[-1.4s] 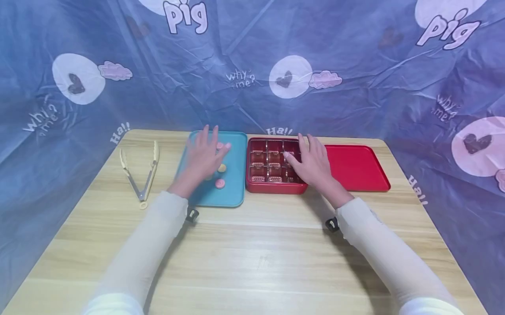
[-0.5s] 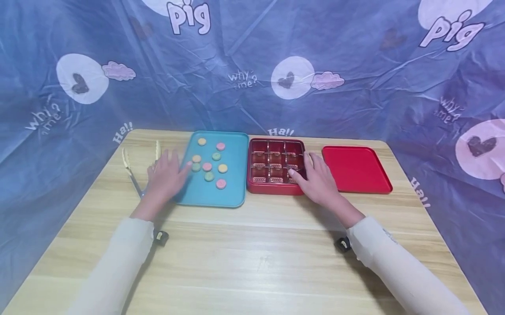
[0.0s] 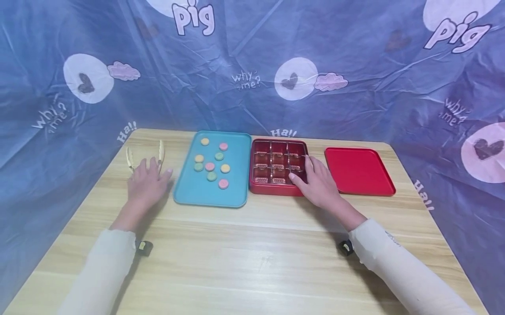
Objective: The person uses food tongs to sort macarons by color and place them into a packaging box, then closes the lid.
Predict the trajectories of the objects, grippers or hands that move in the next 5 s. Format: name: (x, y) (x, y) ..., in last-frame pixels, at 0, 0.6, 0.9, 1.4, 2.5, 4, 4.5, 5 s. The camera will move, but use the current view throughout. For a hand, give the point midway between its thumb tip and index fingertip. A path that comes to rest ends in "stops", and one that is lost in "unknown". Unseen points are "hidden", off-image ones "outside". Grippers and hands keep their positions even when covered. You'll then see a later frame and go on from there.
cream-tipped metal food tongs: (146, 170) (146, 170) (146, 170) (146, 174) (143, 172) (152, 168) (157, 165) (157, 169)
left hand: (162, 162) (145, 176) (147, 181) (145, 182) (138, 179) (150, 172) (152, 167) (153, 171)

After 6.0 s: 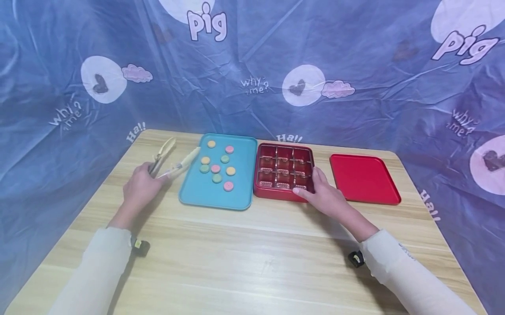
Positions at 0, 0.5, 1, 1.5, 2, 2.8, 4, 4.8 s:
cream-tipped metal food tongs: (166, 165) (181, 163) (196, 168) (201, 168) (203, 165) (204, 165) (217, 169) (233, 179)
green macaron: (225, 158) (225, 158) (225, 158) (225, 158) (225, 157) (226, 156) (243, 158) (264, 173)
left hand: (162, 169) (177, 166) (190, 171) (194, 171) (197, 167) (197, 166) (210, 171) (229, 182)

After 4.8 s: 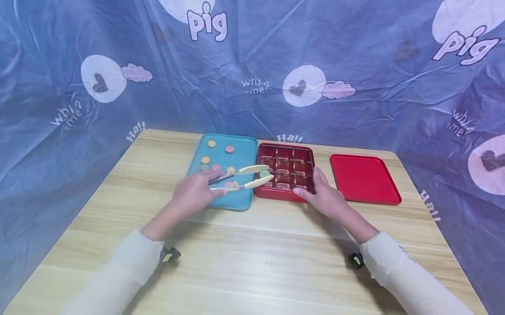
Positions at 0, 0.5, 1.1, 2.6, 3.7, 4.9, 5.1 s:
cream-tipped metal food tongs: (234, 179) (237, 181) (237, 180) (198, 183) (188, 190) (189, 188) (193, 184)
green macaron: (264, 173) (267, 177) hidden (264, 183) stops
left hand: (229, 182) (232, 185) (232, 184) (192, 188) (181, 194) (184, 192) (187, 188)

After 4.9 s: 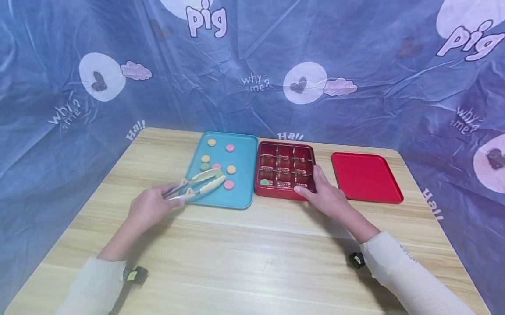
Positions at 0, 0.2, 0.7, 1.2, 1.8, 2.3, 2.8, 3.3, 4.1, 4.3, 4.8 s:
cream-tipped metal food tongs: (189, 187) (193, 183) (211, 172) (223, 170) (239, 164) (243, 164) (241, 162) (233, 161) (204, 168) (197, 171) (181, 176)
green macaron: (218, 175) (223, 171) (241, 163) (252, 162) (268, 158) (271, 159) (269, 163) (267, 168) stops
left hand: (183, 191) (186, 187) (205, 175) (217, 172) (234, 168) (239, 168) (237, 166) (229, 165) (198, 172) (191, 174) (175, 180)

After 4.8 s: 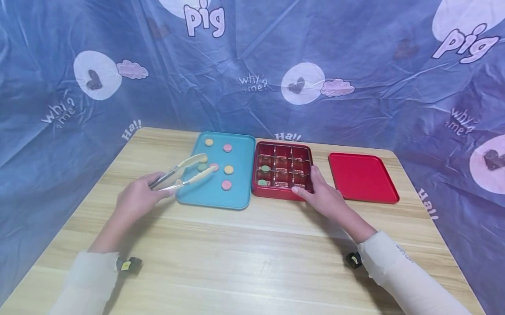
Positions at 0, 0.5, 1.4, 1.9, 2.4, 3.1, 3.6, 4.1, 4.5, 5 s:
cream-tipped metal food tongs: (178, 177) (173, 179) (176, 178) (176, 178) (176, 177) (185, 173) (203, 165) (221, 157) (236, 155) (242, 152)
green macaron: (202, 167) (202, 167) (202, 166) (203, 166) (203, 166) (214, 162) (232, 156) (250, 150) (263, 148) (267, 147)
left hand: (172, 180) (167, 182) (169, 182) (169, 183) (170, 181) (178, 176) (197, 167) (216, 161) (231, 158) (237, 155)

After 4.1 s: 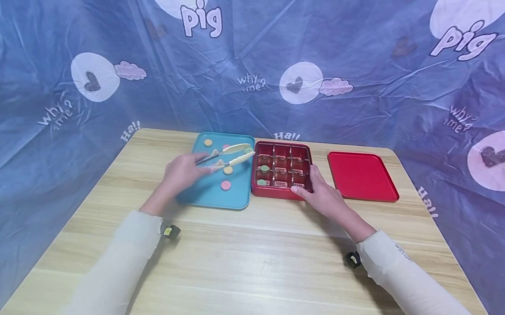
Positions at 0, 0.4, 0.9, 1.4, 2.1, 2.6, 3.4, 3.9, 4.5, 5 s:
cream-tipped metal food tongs: (219, 157) (234, 155) (240, 152) (240, 152) (224, 154) (205, 164) (190, 175) (187, 178) stops
green macaron: (249, 150) (262, 148) (266, 147) (265, 150) (264, 155) stops
left hand: (215, 161) (230, 158) (236, 155) (237, 154) (220, 157) (199, 167) (183, 179) stops

